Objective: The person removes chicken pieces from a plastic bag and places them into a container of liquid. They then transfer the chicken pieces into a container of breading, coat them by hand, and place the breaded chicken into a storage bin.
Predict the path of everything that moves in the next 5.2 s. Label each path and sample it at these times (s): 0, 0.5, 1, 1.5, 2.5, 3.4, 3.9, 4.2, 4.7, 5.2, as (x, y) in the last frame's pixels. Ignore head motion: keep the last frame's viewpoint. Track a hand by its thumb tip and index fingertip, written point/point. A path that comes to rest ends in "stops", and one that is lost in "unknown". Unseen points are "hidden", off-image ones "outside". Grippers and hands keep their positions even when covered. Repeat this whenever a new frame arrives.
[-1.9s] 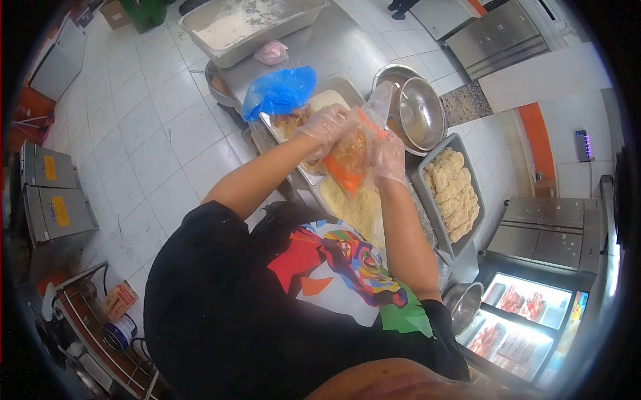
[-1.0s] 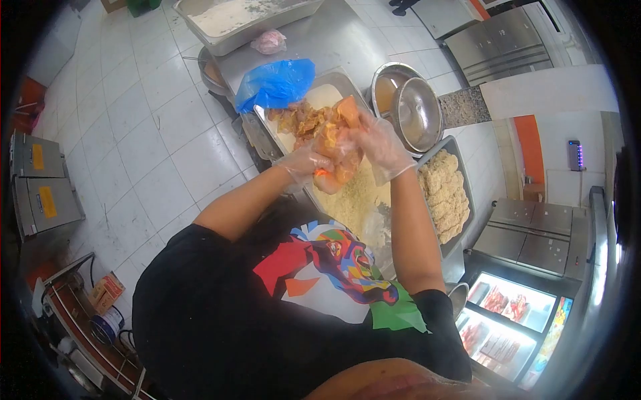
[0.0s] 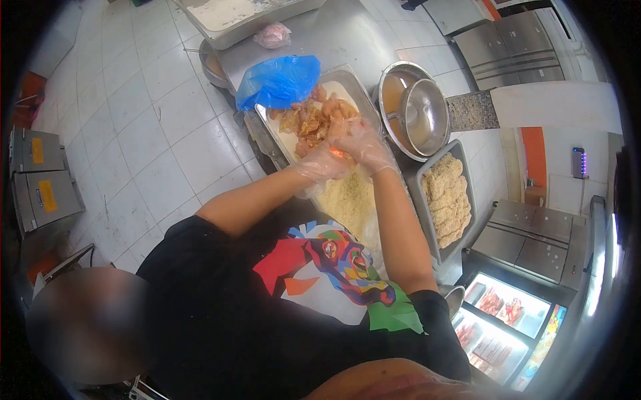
clear plastic bag with orange print: (343, 143) (346, 131) (355, 111) (379, 106) (363, 123) (403, 210) (410, 298) (419, 298) stops
bunch of raw chicken pieces: (329, 122) (314, 114) stops
clear disposable glove: (375, 229) (375, 229) (375, 229) (375, 229) (375, 229) (375, 229) (375, 229) (377, 227) (423, 259) (417, 255)
left hand: (349, 168)/(352, 153) (344, 130)/(356, 126) (355, 116)/(373, 130) (325, 121)/(336, 127) (343, 112)/(356, 111) (394, 206)/(402, 191) (381, 230)/(376, 216) (381, 226)/(373, 216) (414, 269)/(411, 264) (402, 273)/(399, 272)
right hand: (338, 139)/(355, 120) (367, 113)/(380, 105) (373, 112)/(371, 107) (407, 90)/(403, 92) (383, 146)/(380, 142) (419, 215)/(418, 206) (409, 306)/(409, 306) (427, 313)/(428, 313) (416, 267)/(412, 259) (427, 251)/(418, 241)

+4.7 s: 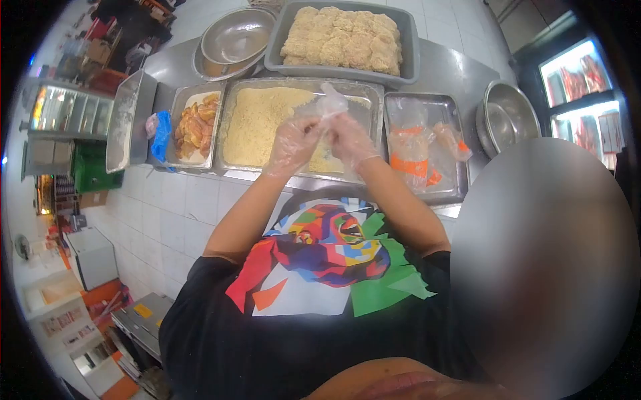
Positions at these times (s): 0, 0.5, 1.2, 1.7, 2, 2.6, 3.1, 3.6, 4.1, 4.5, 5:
blue plastic bag: (160, 136) (160, 136) (160, 136) (160, 136) (160, 136) (160, 136) (158, 138) (124, 122) (280, 98) (313, 116) (280, 105)
clear disposable glove: (327, 106) (323, 111) (315, 110) (306, 123) (309, 123) (296, 114) hidden hidden hidden hidden hidden
left hand: (323, 126)/(323, 125) (326, 142)/(328, 145) (321, 153)/(317, 157) (301, 138)/(295, 135) (314, 147)/(309, 139) (284, 152)/(288, 143) (133, 143)/(132, 139) (91, 101)/(93, 98) (201, 105)/(205, 99) (251, 134)/(254, 133) (226, 135)/(226, 122)
right hand: (331, 120)/(323, 119) (332, 94)/(311, 100) (290, 91)/(303, 85) (287, 142)/(284, 118) (291, 146)/(286, 123) (294, 128)/(294, 94) (314, 113)/(328, 110) (253, 110)/(267, 100) (287, 108)/(279, 97) (296, 120)/(312, 95) (262, 88)/(282, 74)

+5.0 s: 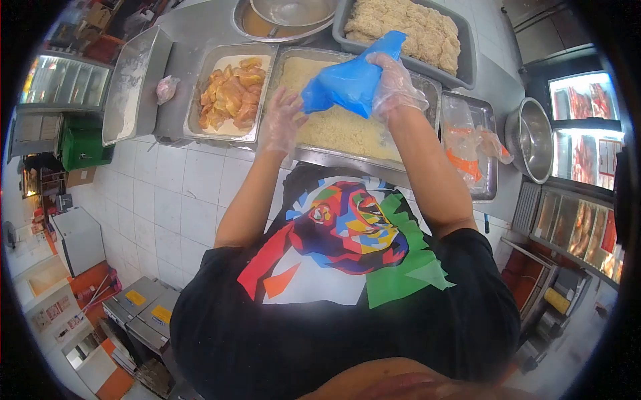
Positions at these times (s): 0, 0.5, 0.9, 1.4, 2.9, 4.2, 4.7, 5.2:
blue plastic bag: (351, 82) (334, 69) (333, 63) (337, 50) (349, 54) (410, 66) (396, 71) (388, 69)
left hand: (296, 103)/(287, 89) (334, 85)/(328, 54) (316, 54)/(323, 49) (303, 15)/(327, 23) (376, 41)/(364, 11) (379, 56)/(381, 53) (372, 57)/(387, 52) (392, 27)/(402, 22)
right hand: (366, 61)/(376, 52) (330, 60)/(344, 45) (360, 69)/(366, 54) (379, 69)/(385, 50) (343, 51)/(341, 32) (442, 64)/(433, 49) (433, 63)/(416, 53) (407, 86)/(398, 83)

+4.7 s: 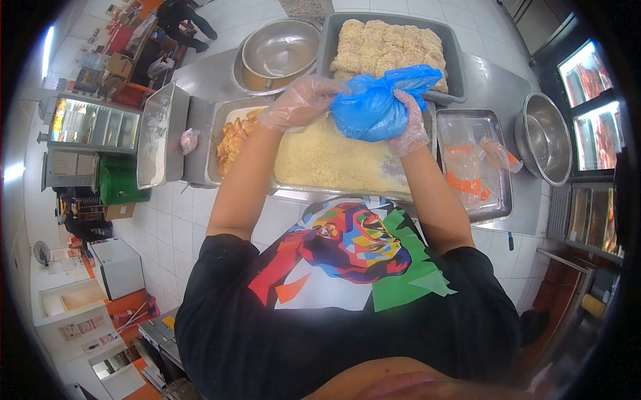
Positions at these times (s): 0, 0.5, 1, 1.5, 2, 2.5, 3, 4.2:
blue plastic bag: (375, 104) (368, 103) (355, 111) (382, 102) (406, 100) (399, 118) (493, 109) (473, 118)
left hand: (335, 101)/(348, 93) (334, 72)/(343, 63) (351, 77)/(362, 63) (358, 152)/(355, 122) (367, 127)/(367, 114) (368, 80)/(371, 76) (287, 146)/(283, 136) (248, 145)/(245, 111)
right hand: (398, 90)/(384, 83) (387, 117)/(383, 114) (364, 92)/(366, 79) (389, 73)/(392, 74) (431, 86)/(426, 86) (464, 113)/(460, 110) (505, 77)/(509, 73) (364, 180)/(380, 174)

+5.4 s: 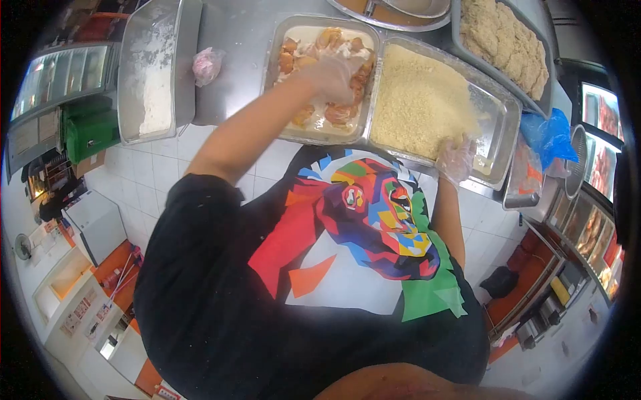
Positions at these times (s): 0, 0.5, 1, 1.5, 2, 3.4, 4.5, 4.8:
left hand: (345, 92)/(362, 52) (347, 89)/(342, 80) (334, 93)/(342, 81) (345, 98)/(361, 65) (343, 100)/(361, 80) (315, 70)/(321, 49) (307, 88)/(317, 63) (313, 98)/(319, 75)

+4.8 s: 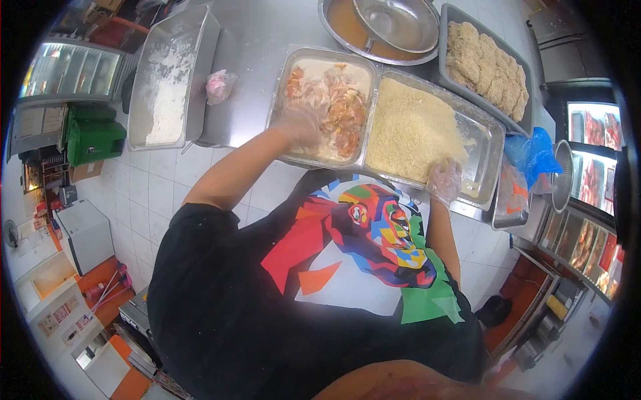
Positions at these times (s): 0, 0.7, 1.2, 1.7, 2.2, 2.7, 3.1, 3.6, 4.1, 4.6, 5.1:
battered chicken piece: hidden hidden hidden (323, 121) (296, 128) (289, 127) (287, 126) (291, 102) (420, 150) (420, 130) (432, 131)
left hand: (315, 124)/(322, 105) (341, 118)/(348, 101) (348, 118)/(345, 110) (341, 127)/(341, 115) (322, 106)/(326, 96) (304, 117)/(307, 114) (306, 132)/(308, 121) (318, 112)/(310, 92) (391, 132)/(387, 116) (329, 138)/(314, 112) (336, 123)/(321, 120)
right hand: (440, 164)/(451, 160) (439, 166)/(447, 160) (438, 166)/(446, 161) (439, 165)/(446, 162) (441, 163)/(451, 159) (407, 136)/(431, 113) (402, 139)/(404, 121) (404, 148)/(409, 125) (442, 143)/(454, 130) (412, 121)/(419, 118) (434, 141)/(432, 125)

